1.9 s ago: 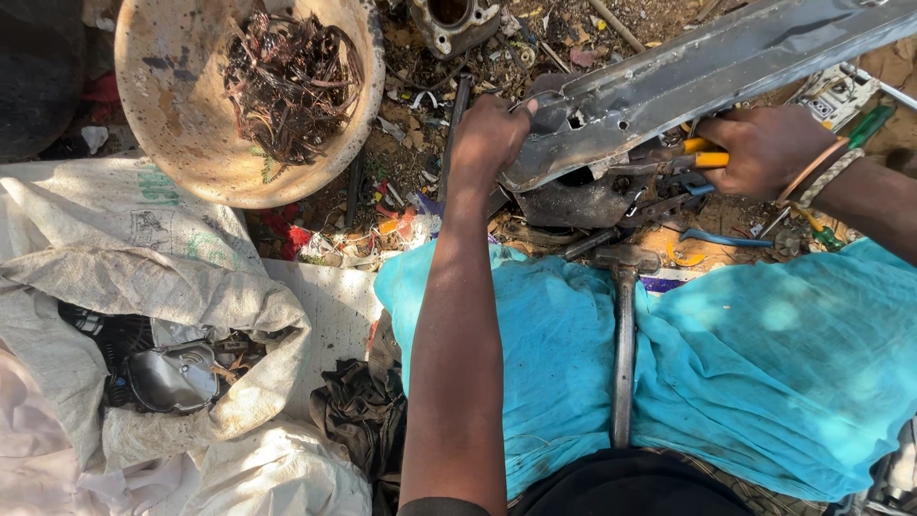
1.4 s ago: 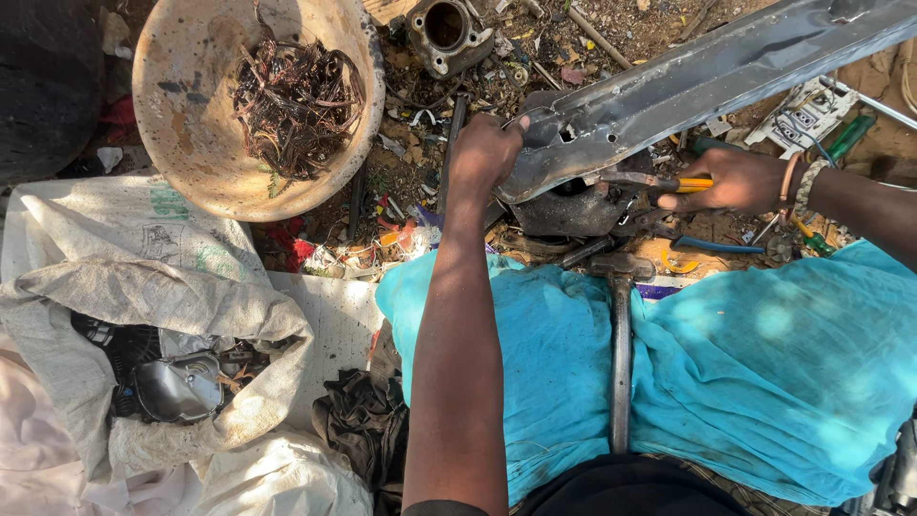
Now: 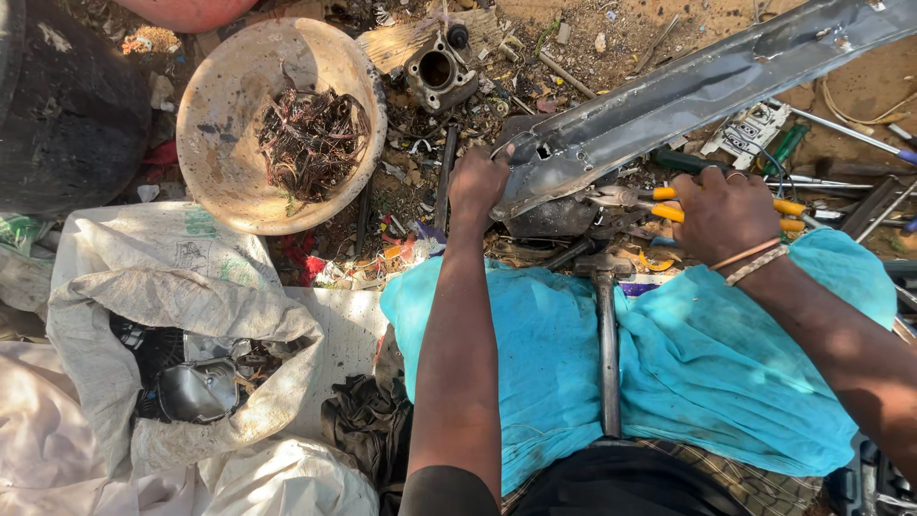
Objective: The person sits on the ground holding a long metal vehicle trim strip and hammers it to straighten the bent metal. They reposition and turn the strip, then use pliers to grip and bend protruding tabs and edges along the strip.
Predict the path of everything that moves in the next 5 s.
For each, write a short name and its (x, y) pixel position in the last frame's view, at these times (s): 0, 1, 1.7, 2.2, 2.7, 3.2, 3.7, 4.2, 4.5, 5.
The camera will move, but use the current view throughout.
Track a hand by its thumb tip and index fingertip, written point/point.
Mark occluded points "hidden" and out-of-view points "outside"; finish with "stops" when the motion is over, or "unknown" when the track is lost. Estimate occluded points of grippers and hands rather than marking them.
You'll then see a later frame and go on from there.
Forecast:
long grey metal trim strip: (716, 83) (637, 130) (637, 130) (747, 88) (748, 91) (689, 109) (588, 142) (531, 159) (533, 156) (537, 150)
yellow-handled pliers: (671, 202) (642, 256) (717, 238) (651, 252) (654, 245) stops
left hand: (511, 149)/(490, 161) (581, 201)/(579, 190) (198, 345)/(151, 348) (513, 176)/(470, 161) (494, 172)/(481, 181) (390, 242)/(383, 231) (227, 330)/(161, 323) (450, 201)/(440, 176) (494, 168)/(467, 126) (473, 156)/(474, 136)
right hand: (680, 222)/(687, 198) (626, 269)/(641, 284) (716, 220)/(690, 223) (647, 231)/(645, 230) (682, 206)/(667, 208) (656, 135)/(680, 137) (474, 212)/(493, 196) (444, 222)/(449, 210) (531, 259)/(535, 246) (583, 307)/(613, 281)

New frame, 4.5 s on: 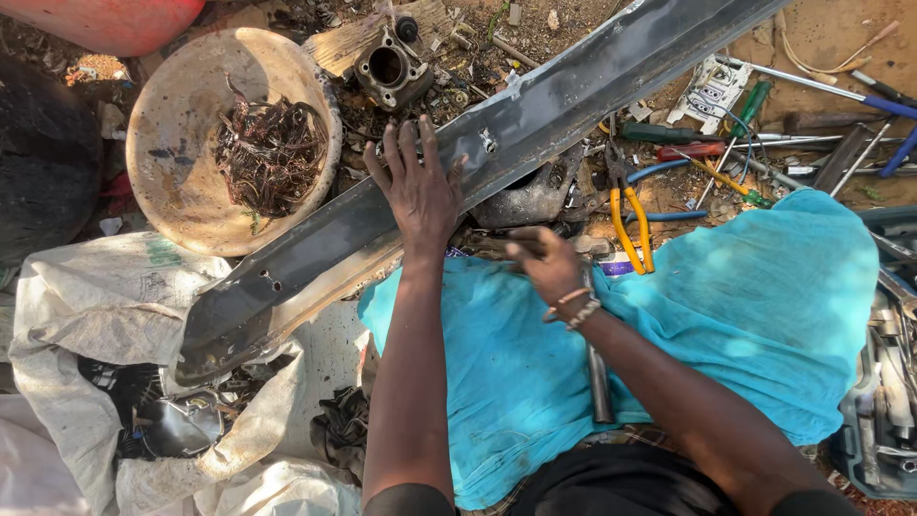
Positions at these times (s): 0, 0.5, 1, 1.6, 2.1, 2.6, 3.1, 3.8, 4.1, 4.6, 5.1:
long grey metal trim strip: (494, 143) (499, 137) (501, 129) (501, 125) (494, 124) (497, 123) (498, 126) (503, 126) stops
metal-handled hammer: (596, 351) (593, 331) (625, 317) (605, 207) (645, 124) (607, 183) (602, 163) (598, 182) (809, 137) (729, 82) (651, 130)
left hand: (459, 160)/(425, 120) (438, 150)/(435, 129) (443, 146)/(440, 118) (437, 161)/(441, 107) (442, 154)/(445, 101) (445, 148)/(451, 102) (445, 152)/(454, 101) (444, 152)/(452, 102) (451, 152)/(456, 100) (450, 147)/(458, 99) (452, 144)/(461, 97)
right hand: (510, 249)/(513, 235) (569, 291)/(598, 261) (588, 275)/(592, 271) (595, 240)/(620, 187) (643, 181)/(680, 130) (611, 215)/(621, 204) (619, 179)/(639, 173) (606, 200)/(622, 199) (780, 110)/(814, 101) (683, 171)/(706, 159) (646, 193)/(659, 187)

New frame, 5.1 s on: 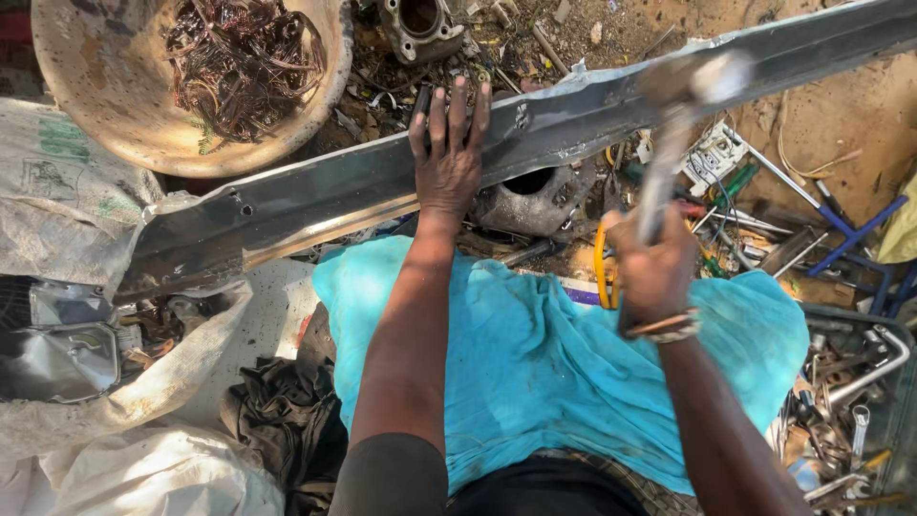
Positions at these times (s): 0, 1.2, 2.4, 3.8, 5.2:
long grey metal trim strip: (524, 129) (527, 119) (533, 148) (524, 146) (524, 140)
yellow-handled pliers: (605, 251) (605, 251) (621, 280) (622, 247) (631, 240)
metal-handled hammer: (659, 186) (557, 366) (552, 352) stops
left hand: (455, 129)/(485, 86) (457, 110)/(463, 85) (460, 134)/(457, 116) (461, 126)/(451, 114) (453, 128)/(446, 117)
right hand: (627, 239)/(639, 237) (547, 352)/(563, 365) (623, 280)/(607, 262) (608, 260)/(607, 238) (617, 251)/(623, 235)

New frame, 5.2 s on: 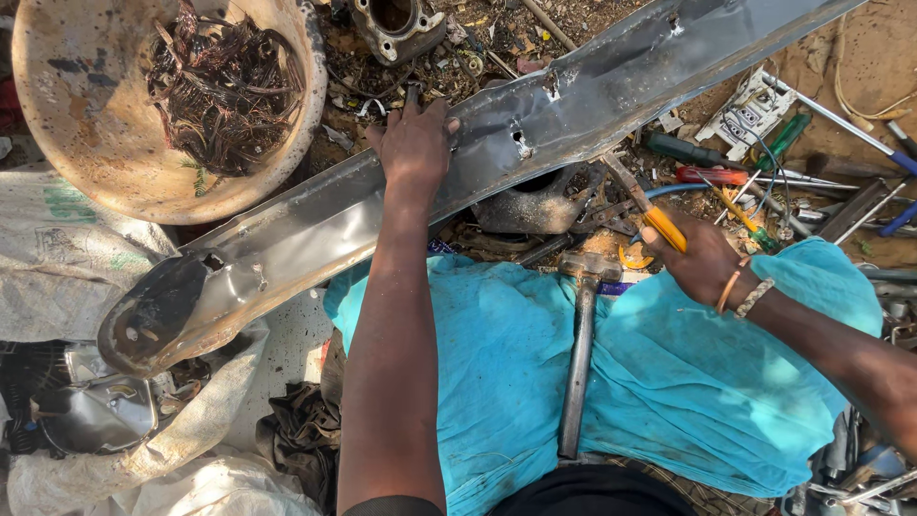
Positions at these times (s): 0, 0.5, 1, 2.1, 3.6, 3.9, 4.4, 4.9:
long grey metal trim strip: (527, 126) (523, 125) (527, 117) (530, 114) (525, 118) (524, 114) (522, 110) (522, 100)
yellow-handled pliers: (659, 222) (656, 190) (668, 192) (702, 166) (691, 114) (692, 110) (674, 118) (674, 107)
left hand: (448, 125)/(440, 113) (437, 133)/(436, 115) (534, 188)/(520, 132) (516, 156)/(506, 156) (514, 156)/(507, 166) (515, 158)/(507, 167) (522, 167)/(506, 147) (518, 162)/(498, 139)
right hand: (645, 236)/(651, 215) (659, 202)/(660, 173) (655, 216)/(665, 183) (686, 181)/(695, 178) (700, 138)/(704, 112) (699, 135)/(724, 119) (712, 135)/(692, 86) (693, 129)/(677, 86)

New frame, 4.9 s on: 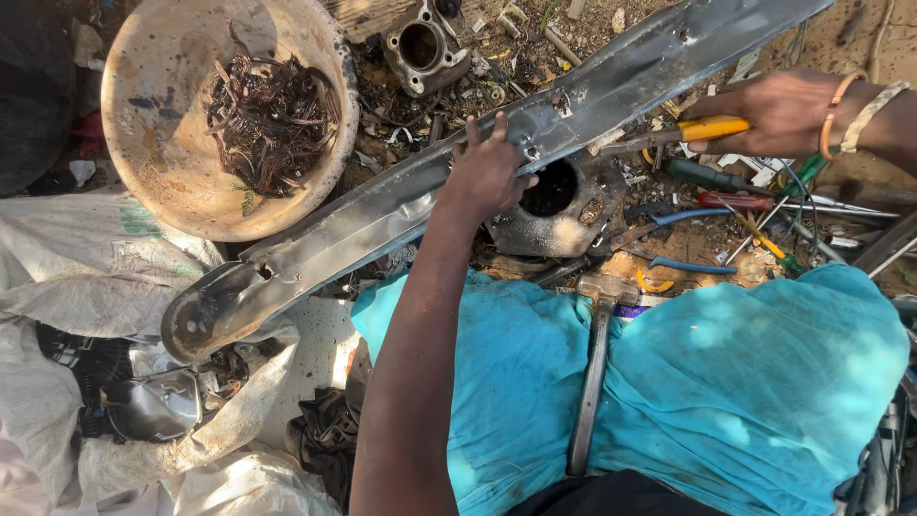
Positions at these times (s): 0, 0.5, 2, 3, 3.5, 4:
yellow-handled pliers: (695, 130) (704, 129) (689, 145) (685, 150) (693, 133) (657, 170)
left hand: (537, 184)/(518, 162) (537, 185)/(521, 165) (539, 183)/(524, 162) (534, 182)/(520, 161) (533, 175)/(524, 149) (533, 173)/(526, 133)
right hand: (714, 153)/(698, 110) (712, 152)/(705, 120) (708, 162)/(696, 112) (698, 171)/(691, 130) (711, 159)/(697, 139) (642, 189)/(650, 173)

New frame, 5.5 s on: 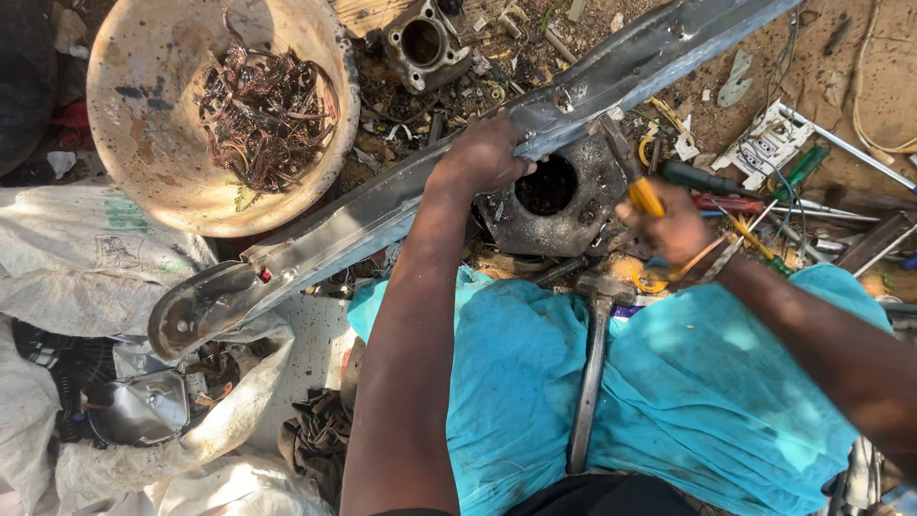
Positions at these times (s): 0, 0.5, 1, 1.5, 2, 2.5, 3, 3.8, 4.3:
long grey metal trim strip: (539, 123) (540, 122) (542, 118) (537, 122) (454, 147) (504, 137) (560, 114) (371, 223) (334, 257)
yellow-handled pliers: (642, 189) (653, 180) (689, 148) (620, 287) outside (331, 306) (665, 314) (692, 383) (692, 383)
left hand: (533, 169)/(523, 135) (530, 170)/(522, 141) (529, 169)/(517, 150) (544, 158)/(543, 113) (554, 136)/(560, 99) (561, 125)/(571, 94) (527, 182)/(529, 160) (268, 339)/(286, 309) (250, 347)/(273, 313)
right hand: (622, 214)/(637, 211) (631, 196)/(649, 183) (708, 174)/(706, 148) (634, 285)/(642, 279) (184, 287)/(91, 266) (620, 195)/(621, 134) (673, 255)/(661, 243) (662, 200)/(652, 193) (535, 185)/(538, 175)

